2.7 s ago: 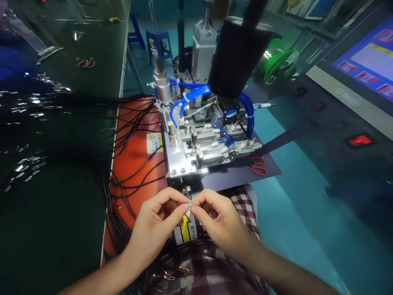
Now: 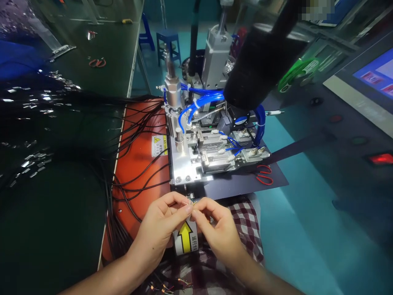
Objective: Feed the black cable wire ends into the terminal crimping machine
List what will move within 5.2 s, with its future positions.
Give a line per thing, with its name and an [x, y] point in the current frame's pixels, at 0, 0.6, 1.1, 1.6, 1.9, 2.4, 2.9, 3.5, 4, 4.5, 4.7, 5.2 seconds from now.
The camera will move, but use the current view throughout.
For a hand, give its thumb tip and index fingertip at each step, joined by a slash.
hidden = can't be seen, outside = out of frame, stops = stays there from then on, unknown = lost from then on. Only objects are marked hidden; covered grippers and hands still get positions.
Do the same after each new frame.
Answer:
black cable with coloured wire ends: [192, 206] [194, 208] [195, 209] [195, 210] [195, 211] [196, 212] [196, 212] [196, 213] [196, 213] [193, 214] [195, 215] [197, 212]
left hand: [193, 203]/[189, 209] [201, 209]/[193, 209] [200, 210]/[192, 209] [199, 212]/[192, 210] [199, 212]/[192, 211] [200, 215]/[192, 211] [201, 213]/[192, 211] [201, 214]/[192, 213] [199, 215]/[194, 215] [200, 216]/[197, 215] [200, 216]/[200, 213] [200, 216]/[197, 216]
right hand: [192, 209]/[193, 219] [195, 204]/[197, 208] [198, 205]/[198, 213] [198, 205]/[201, 214] [198, 207]/[201, 215] [199, 205]/[203, 213] [199, 205]/[203, 214] [201, 208]/[203, 218] [200, 214]/[200, 214] [202, 213]/[195, 215] [205, 215]/[200, 218] [209, 206]/[207, 211]

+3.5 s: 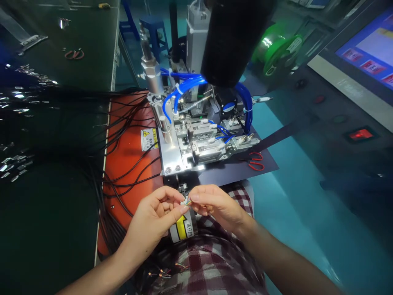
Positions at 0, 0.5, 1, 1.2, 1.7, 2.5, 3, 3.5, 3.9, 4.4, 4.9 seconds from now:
black cable with coloured wire ends: [186, 202] [186, 202] [184, 203] [186, 204] [188, 201] [187, 202] [187, 203] [187, 202] [187, 205] [188, 219] [184, 221]
left hand: [191, 202]/[183, 203] [189, 203]/[186, 204] [191, 204]/[188, 204] [190, 204]/[191, 202] [190, 204]/[188, 205] [190, 205]/[189, 204] [189, 203]/[186, 207] [190, 204]/[186, 206] [190, 206]/[184, 209] [194, 224]/[186, 220] [187, 230]/[185, 226]
right hand: [191, 197]/[193, 206] [190, 202]/[191, 203] [192, 201]/[185, 204] [196, 203]/[190, 206] [200, 194]/[198, 199] [191, 200]/[193, 204] [190, 202]/[192, 204] [188, 204]/[191, 205] [190, 205]/[191, 208] [190, 218]/[189, 218] [187, 222]/[186, 221]

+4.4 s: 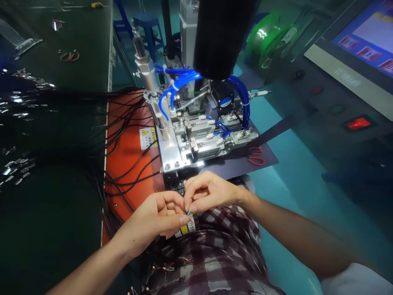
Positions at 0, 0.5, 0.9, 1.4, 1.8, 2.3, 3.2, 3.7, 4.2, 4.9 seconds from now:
black cable with coloured wire ends: [188, 213] [184, 215] [187, 220] [185, 205] [182, 206] [186, 204] [185, 201] [187, 198] [184, 182] [186, 182]
left hand: [194, 218]/[187, 214] [187, 223]/[185, 220] [191, 228]/[185, 226] [187, 206]/[179, 211] [187, 206]/[181, 209] [187, 204]/[181, 208] [187, 201]/[183, 207] [187, 197]/[184, 202] [173, 190]/[181, 186] [168, 194]/[183, 182]
right hand: [190, 213]/[189, 212] [187, 217]/[186, 216] [189, 221]/[187, 221] [188, 202]/[186, 200] [192, 202]/[186, 207] [191, 201]/[191, 203] [189, 201]/[191, 207] [190, 200]/[192, 208] [189, 181]/[191, 186] [191, 180]/[192, 185]

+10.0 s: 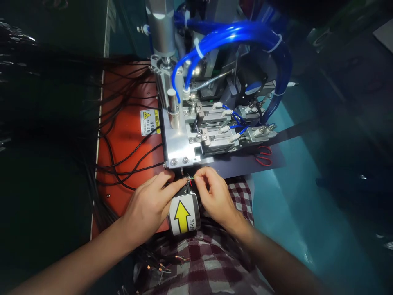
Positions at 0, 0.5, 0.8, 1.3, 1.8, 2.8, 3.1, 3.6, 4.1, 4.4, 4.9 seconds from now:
right hand: [199, 176]/[196, 181] [198, 176]/[195, 182] [197, 177]/[196, 182] [198, 176]/[196, 181] [198, 175]/[195, 180] [196, 178]/[196, 185] [193, 175]/[192, 176] stops

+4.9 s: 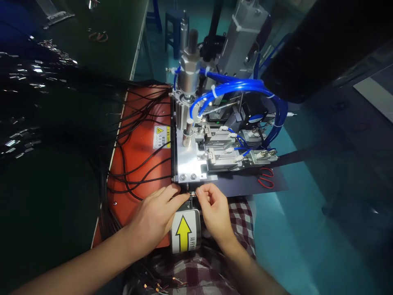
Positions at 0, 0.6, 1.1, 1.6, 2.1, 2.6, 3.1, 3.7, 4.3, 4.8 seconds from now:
left hand: [177, 202]/[189, 197] [178, 200]/[189, 196] [178, 202]/[190, 196] [178, 201]/[190, 194] [178, 202]/[190, 194] [175, 205]/[190, 194] [173, 209]/[188, 195] [181, 204]/[192, 193] [173, 200]/[184, 197] [173, 203]/[184, 196]

